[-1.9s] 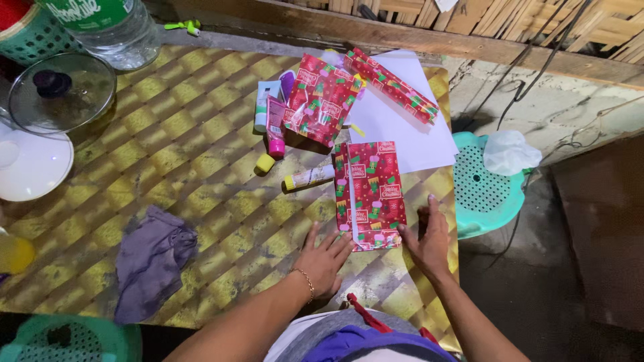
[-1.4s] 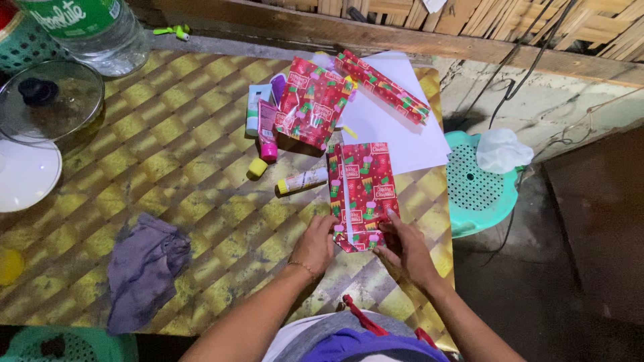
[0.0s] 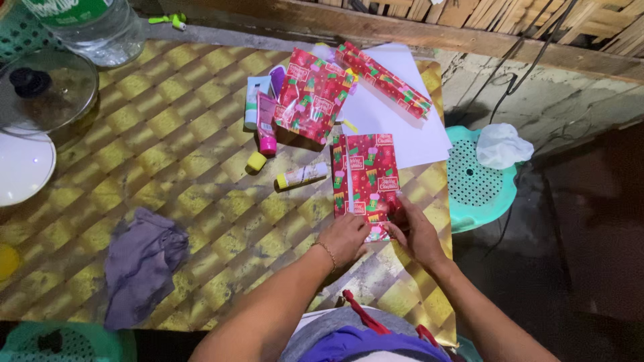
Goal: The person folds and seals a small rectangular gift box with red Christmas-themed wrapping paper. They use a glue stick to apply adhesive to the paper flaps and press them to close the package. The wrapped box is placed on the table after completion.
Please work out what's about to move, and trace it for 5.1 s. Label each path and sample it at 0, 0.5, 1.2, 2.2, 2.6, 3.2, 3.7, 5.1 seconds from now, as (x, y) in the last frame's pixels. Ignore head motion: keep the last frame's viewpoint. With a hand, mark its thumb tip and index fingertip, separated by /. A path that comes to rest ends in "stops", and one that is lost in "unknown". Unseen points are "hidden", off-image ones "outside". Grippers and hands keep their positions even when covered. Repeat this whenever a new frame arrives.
left hand: (364, 247)/(365, 233) (361, 242)/(367, 232) (364, 242)/(366, 233) (358, 229)/(356, 229) (359, 227)/(357, 226) (358, 227)/(356, 227) (360, 236)/(357, 232) (368, 269)/(368, 240)
right hand: (387, 229)/(397, 195) (386, 246)/(387, 219) (390, 233)/(386, 209) (379, 253)/(374, 236) (373, 253)/(366, 238) (376, 245)/(375, 244) (407, 226)/(403, 223) (386, 225)/(412, 187)

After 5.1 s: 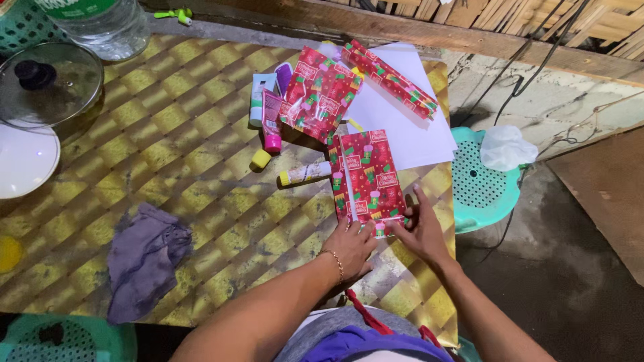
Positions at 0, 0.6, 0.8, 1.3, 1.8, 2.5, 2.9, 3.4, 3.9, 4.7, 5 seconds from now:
folded red Christmas wrapping paper package: (367, 184) (365, 184) (369, 187) (368, 188) (365, 190) (363, 193) (371, 189) (384, 163) (396, 134) (482, 159) (486, 161)
left hand: (369, 268)/(370, 240) (366, 259)/(366, 239) (358, 248)/(362, 240) (365, 251)/(364, 231) (368, 252)/(365, 235) (363, 245)/(370, 227) (367, 243)/(368, 228) (416, 199)/(414, 181) (449, 182)/(454, 144) (473, 175)/(462, 163) (483, 167)/(475, 159)
right hand: (388, 225)/(415, 187) (399, 212)/(420, 185) (408, 213)/(418, 184) (397, 240)/(386, 212) (397, 237)/(390, 208) (392, 247)/(381, 214) (387, 243)/(379, 210) (428, 199)/(432, 161) (471, 184)/(489, 142) (529, 169)/(581, 134) (525, 167)/(564, 138)

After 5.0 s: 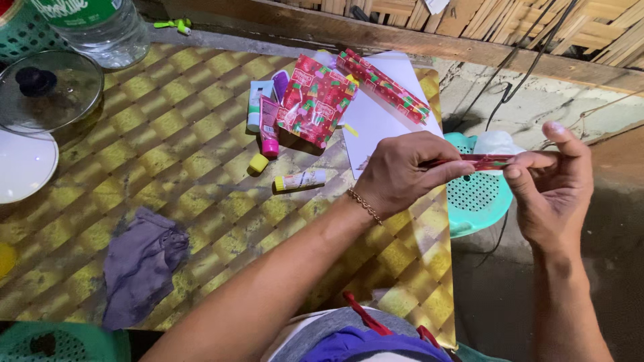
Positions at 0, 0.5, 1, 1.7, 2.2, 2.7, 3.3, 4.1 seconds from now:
folded red Christmas wrapping paper package: (471, 163) (470, 177) (483, 184) (445, 129) (487, 164) (476, 165) (470, 170) (485, 160)
left hand: (466, 168)/(459, 160) (481, 167)/(455, 158) (492, 171)/(477, 168) (482, 161)/(464, 152) (488, 181)/(471, 165) (467, 172)/(461, 151) (513, 157)/(490, 121) (500, 151)/(492, 113)
right hand: (509, 169)/(545, 140) (514, 169)/(574, 128) (518, 171)/(558, 131) (502, 164)/(549, 135) (497, 175)/(544, 120) (520, 164)/(552, 138) (522, 155)/(543, 127) (537, 162)/(561, 140)

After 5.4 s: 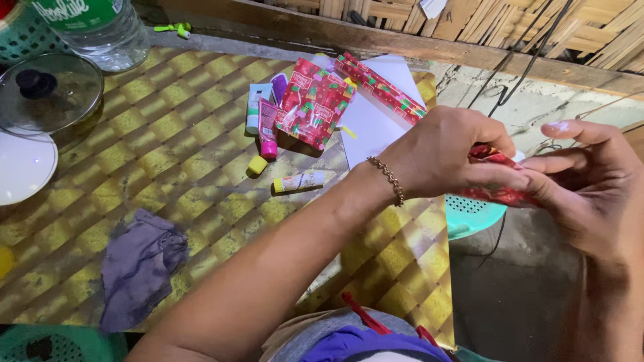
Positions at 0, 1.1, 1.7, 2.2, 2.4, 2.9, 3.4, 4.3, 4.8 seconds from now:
folded red Christmas wrapping paper package: (488, 181) (478, 174) (491, 170) (486, 167) (468, 169) (456, 177) (462, 186) (472, 184) (461, 188)
left hand: (518, 182)/(501, 159) (502, 157)/(494, 125) (483, 158)/(481, 148) (481, 158)/(470, 143) (482, 153)/(463, 141) (476, 148)/(478, 130) (499, 151)/(488, 133) (490, 153)/(487, 135) (496, 142)/(484, 142)
right hand: (525, 171)/(553, 141) (555, 167)/(582, 141) (555, 155)/(561, 131) (560, 145)/(573, 130) (514, 170)/(565, 130) (520, 175)/(567, 137) (536, 156)/(557, 132) (510, 175)/(528, 126) (522, 172)/(538, 130)

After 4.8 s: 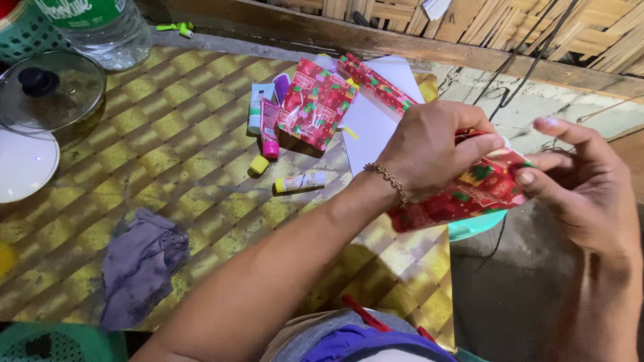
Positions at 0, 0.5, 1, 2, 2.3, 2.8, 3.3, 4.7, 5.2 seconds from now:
folded red Christmas wrapping paper package: (463, 189) (444, 193) (443, 195) (474, 155) (478, 155) (483, 158) (500, 162) (445, 228) (427, 213)
left hand: (499, 143)/(487, 143) (485, 136)/(472, 133) (475, 159)/(464, 146) (470, 158)/(473, 126) (472, 156)/(482, 114) (472, 150)/(492, 117) (484, 170)/(499, 152) (449, 169)/(417, 168) (412, 148)/(395, 137)
right hand: (525, 174)/(542, 131) (532, 161)/(542, 136) (536, 150)/(531, 144) (509, 173)/(551, 148) (513, 179)/(551, 160) (510, 182)/(570, 156) (516, 184)/(607, 140) (486, 172)/(490, 142) (481, 196)/(478, 174)

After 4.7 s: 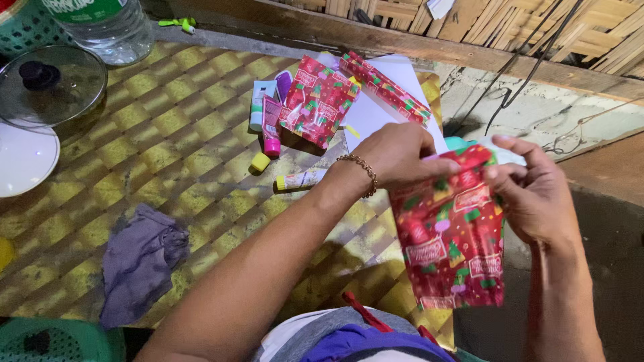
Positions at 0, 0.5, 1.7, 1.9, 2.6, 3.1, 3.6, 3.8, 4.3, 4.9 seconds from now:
folded red Christmas wrapping paper package: (450, 227) (431, 213) (417, 183) (397, 207) (393, 208) (392, 204) (389, 204) stops
left hand: (456, 169)/(423, 167) (419, 147)/(401, 136) (364, 180)/(370, 175) (343, 213)/(344, 213) (343, 227)/(344, 220) (346, 226)/(342, 223) (340, 222)/(334, 213) (341, 223)/(334, 213) (349, 223)/(333, 213) (349, 230)/(332, 214)
right hand: (492, 172)/(496, 142) (486, 196)/(482, 174) (465, 218)/(478, 193) (413, 257)/(423, 227) (382, 235)/(372, 219) (386, 230)/(396, 208) (418, 228)/(431, 206) (415, 230)/(430, 204) (363, 232)/(351, 212) (420, 251)/(422, 228)

